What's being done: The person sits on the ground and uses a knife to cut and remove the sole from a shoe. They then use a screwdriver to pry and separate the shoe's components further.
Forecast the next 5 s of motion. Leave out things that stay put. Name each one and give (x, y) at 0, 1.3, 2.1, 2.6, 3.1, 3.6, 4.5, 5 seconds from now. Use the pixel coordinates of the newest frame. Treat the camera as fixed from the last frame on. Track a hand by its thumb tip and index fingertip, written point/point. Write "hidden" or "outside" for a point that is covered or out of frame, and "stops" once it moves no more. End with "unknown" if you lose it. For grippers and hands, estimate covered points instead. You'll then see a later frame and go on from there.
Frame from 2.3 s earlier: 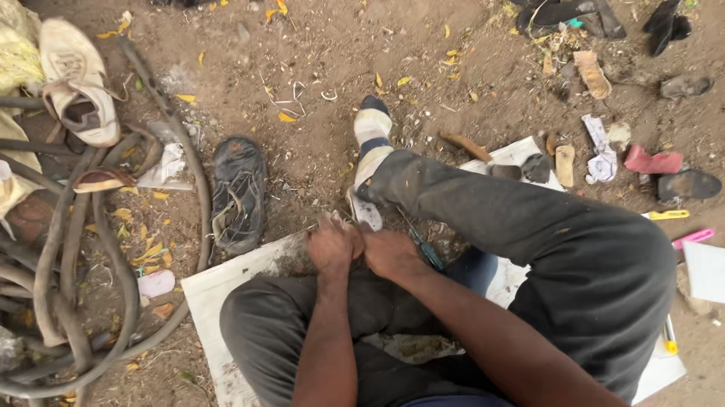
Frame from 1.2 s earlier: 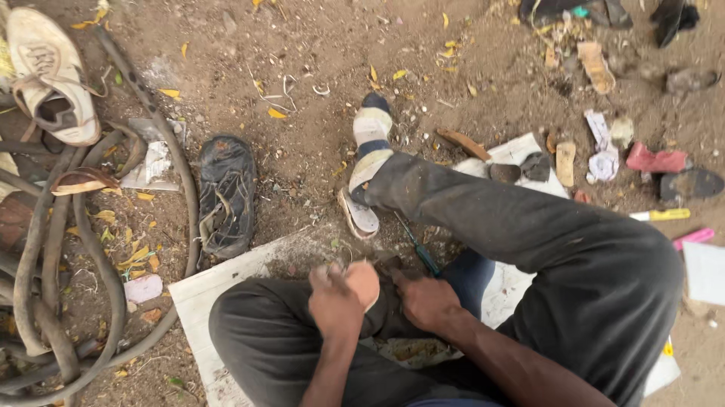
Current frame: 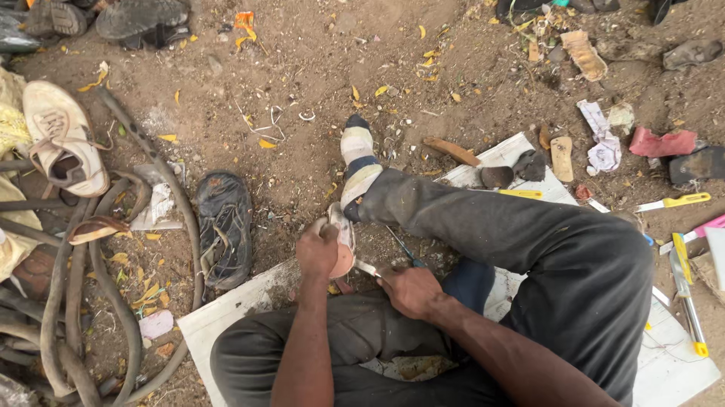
worn black lace-up shoe: (224, 230) (224, 230) (217, 224) (290, 227) (313, 221) (307, 221) (310, 210) (314, 213)
knife with orange-tipped handle: (369, 269) (380, 247) (379, 255) (379, 253) (357, 262) (336, 239) (342, 239) (339, 250)
small white sandal sole: (343, 232) (327, 234) hidden hidden hidden hidden hidden hidden
pink sandal upper: (339, 259) (664, 108) stops
small white insole: (336, 217) (648, 23) stops
left hand: (336, 229)/(329, 219) (320, 242)/(313, 251) (238, 247)/(216, 253) (293, 254)/(286, 244) (326, 246)/(309, 233) (320, 247)/(317, 242) (322, 236)/(317, 235) (322, 237)/(317, 234)
right hand: (384, 283)/(385, 275) (393, 265)/(388, 255) (391, 273)/(391, 258) (392, 272)/(392, 253) (375, 288)/(377, 269) (344, 250)/(343, 235) (351, 252)/(351, 241) (346, 261)/(352, 261)

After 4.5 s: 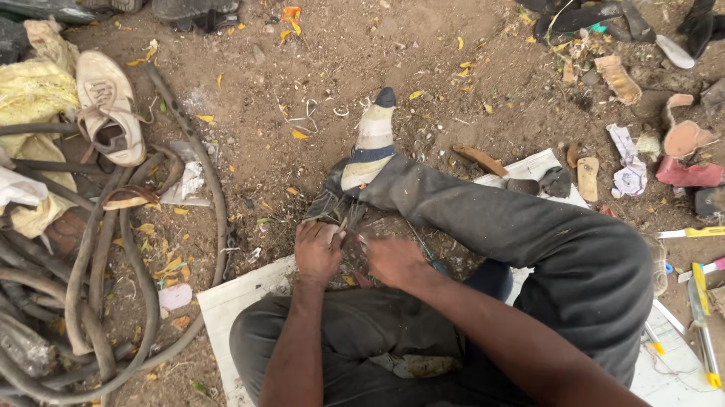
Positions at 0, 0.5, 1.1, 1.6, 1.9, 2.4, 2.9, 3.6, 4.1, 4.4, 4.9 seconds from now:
worn black lace-up shoe: (333, 203) (335, 207) (347, 208) (356, 215) (358, 215) (355, 210) (349, 212) (349, 217) (349, 213) (347, 208) (370, 211)
knife with orange-tipped handle: (359, 237) (355, 248) (365, 273) (410, 245) (412, 263) (414, 254) (401, 267) (402, 283) (393, 288) (383, 280) (397, 280)
left hand: (340, 232)/(336, 230) (339, 233)/(335, 230) (353, 228)/(351, 228) (405, 242)/(386, 243) (400, 242)/(386, 244) (392, 231)/(378, 241) (377, 230)/(375, 220) (361, 228)/(361, 217) (354, 223)/(356, 222) (352, 216)/(352, 214) (371, 248)/(374, 243)
right hand: (367, 251)/(367, 240) (361, 259)/(365, 261) (366, 280)/(363, 281) (408, 271)/(411, 272) (412, 276)/(417, 274) (425, 279)/(421, 264) (405, 278)/(407, 271) (398, 299)/(406, 276) (387, 285)/(387, 279) (380, 288)/(372, 282) (396, 295)/(396, 299)

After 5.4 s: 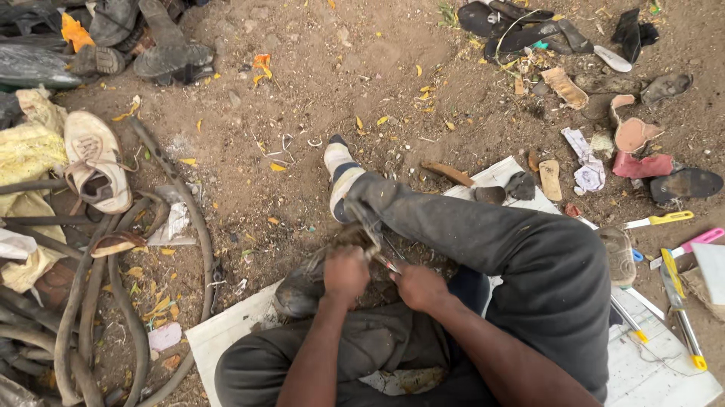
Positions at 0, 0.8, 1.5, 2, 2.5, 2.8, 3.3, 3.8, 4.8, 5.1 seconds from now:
worn black lace-up shoe: (317, 275) (312, 260) (308, 270) (305, 269) (302, 264) (328, 237) (332, 245) (332, 244) (327, 246) (330, 234)
knife with orange-tipped handle: (386, 262) (366, 249) (358, 254) (365, 269) (373, 282) (376, 275) (376, 264) (363, 271) (345, 283) (357, 293)
left hand: (364, 256)/(362, 256) (348, 230)/(343, 230) (334, 227)/(335, 227) (329, 234)/(327, 233) (333, 232)/(333, 228) (346, 266)/(331, 253) (345, 254)/(334, 248) (341, 250)/(331, 247) (330, 238)/(328, 239) (357, 262)/(324, 227)
right hand: (393, 275)/(398, 268) (370, 265)/(373, 257) (365, 271)/(368, 265) (362, 279)/(364, 273) (382, 299)/(386, 293) (389, 289)/(401, 286) (385, 283)/(390, 277) (366, 281)/(367, 276) (351, 292)/(347, 295) (353, 300)/(352, 301)

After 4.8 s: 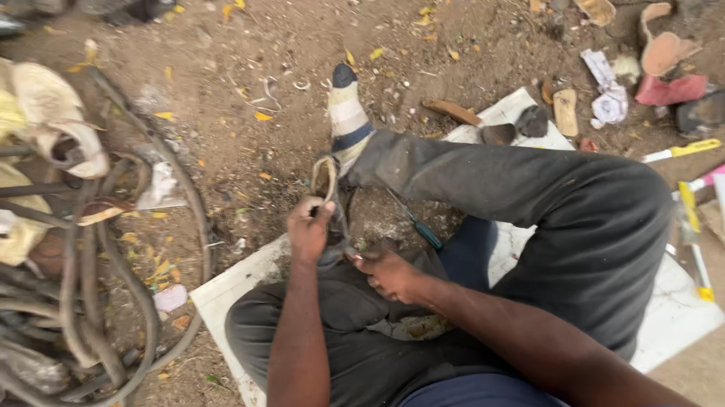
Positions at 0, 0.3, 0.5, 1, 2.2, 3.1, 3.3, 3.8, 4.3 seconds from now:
worn black lace-up shoe: (330, 215) (331, 201) (336, 208) (315, 201) (308, 231) (315, 227) (315, 228) (311, 228) (316, 220)
knife with orange-tipped handle: (351, 251) (363, 259) (366, 269) (361, 243) (352, 241) (361, 276) (365, 269) (397, 227) hidden
left hand: (332, 206)/(329, 207) (362, 228)/(325, 194) (360, 233)/(317, 202) (348, 217)/(319, 222) (329, 239)/(327, 236) (321, 235)/(334, 247) (318, 238)/(330, 246) (323, 229)/(333, 241) (355, 220)/(335, 228)
right hand: (358, 261)/(354, 262) (360, 268)/(359, 268) (363, 274)/(367, 275) (372, 257)/(377, 257) (363, 262)/(367, 260) (362, 280)/(367, 268) (362, 282)/(368, 275) (407, 253)/(414, 243) (555, 273)/(565, 261)

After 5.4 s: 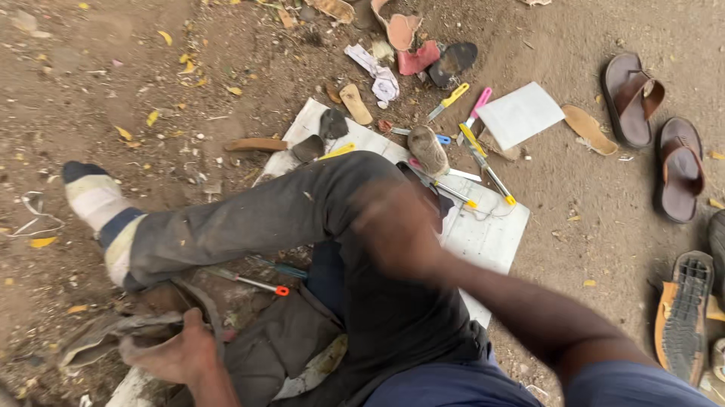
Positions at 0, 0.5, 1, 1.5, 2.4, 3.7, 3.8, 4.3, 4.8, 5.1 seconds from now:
worn black lace-up shoe: (153, 322) (174, 297) (142, 324) (130, 333) (160, 320) (133, 333) (151, 328) (133, 352) (126, 351) (128, 356)
steel knife with yellow-tipped handle: (494, 176) (494, 151) (258, 282) (265, 319) (261, 310) (258, 334) (258, 336) (198, 292) (166, 283) (185, 292)
left hand: (195, 313)/(128, 338) (218, 260)/(168, 303) (180, 299)/(146, 321) (175, 309)/(148, 332) (197, 320)/(194, 321) (155, 323)/(85, 323) (164, 313)/(123, 315) (117, 354)/(71, 347) (127, 313)/(121, 317) (122, 316)/(120, 321)
right hand: (378, 217)/(369, 202) (498, 154)/(501, 152) (258, 301)/(258, 292) (241, 339)/(239, 328) (248, 341)/(247, 320) (255, 364)/(250, 335) (257, 365)/(249, 336) (184, 311)/(186, 295) (159, 301)/(151, 289) (172, 309)/(161, 296)

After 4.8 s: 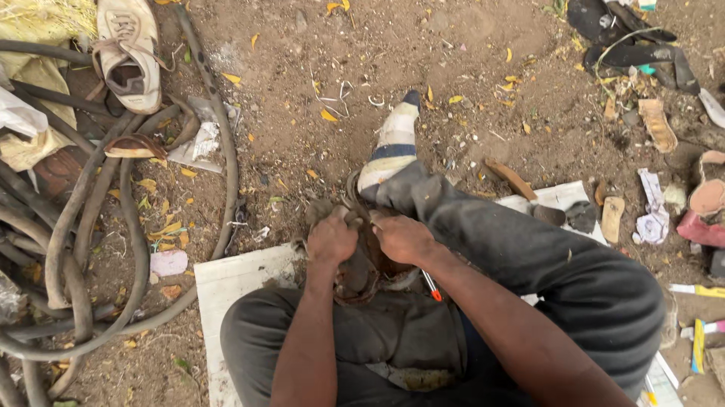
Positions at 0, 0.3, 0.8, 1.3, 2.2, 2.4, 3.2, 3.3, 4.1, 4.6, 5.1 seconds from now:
worn black lace-up shoe: (362, 251) (361, 255) (367, 248) (366, 255) (371, 251) (370, 250) (394, 251) stops
steel knife with yellow-tipped handle: (366, 217) (373, 234) (381, 230) (367, 230) (390, 271) (386, 273) (429, 260) (420, 246) (425, 248) (424, 267) (421, 278)
left hand: (358, 221)/(346, 218) (353, 220)/(343, 220) (351, 221)/(343, 223) (348, 221)/(344, 225) (346, 238)/(337, 243) (353, 250)/(345, 255) (335, 234)/(326, 231) (346, 231)/(337, 231) (394, 259)/(394, 248) (382, 280)/(395, 268) (386, 287)/(393, 280)
right hand: (377, 231)/(374, 217) (386, 246)/(380, 230) (384, 242)/(380, 229) (375, 235)/(372, 222) (410, 279)/(408, 275) (411, 288)/(411, 282) (426, 269)/(422, 254) (421, 257)/(414, 243) (431, 260)/(424, 237) (435, 276)/(423, 257) (432, 282)/(420, 271)

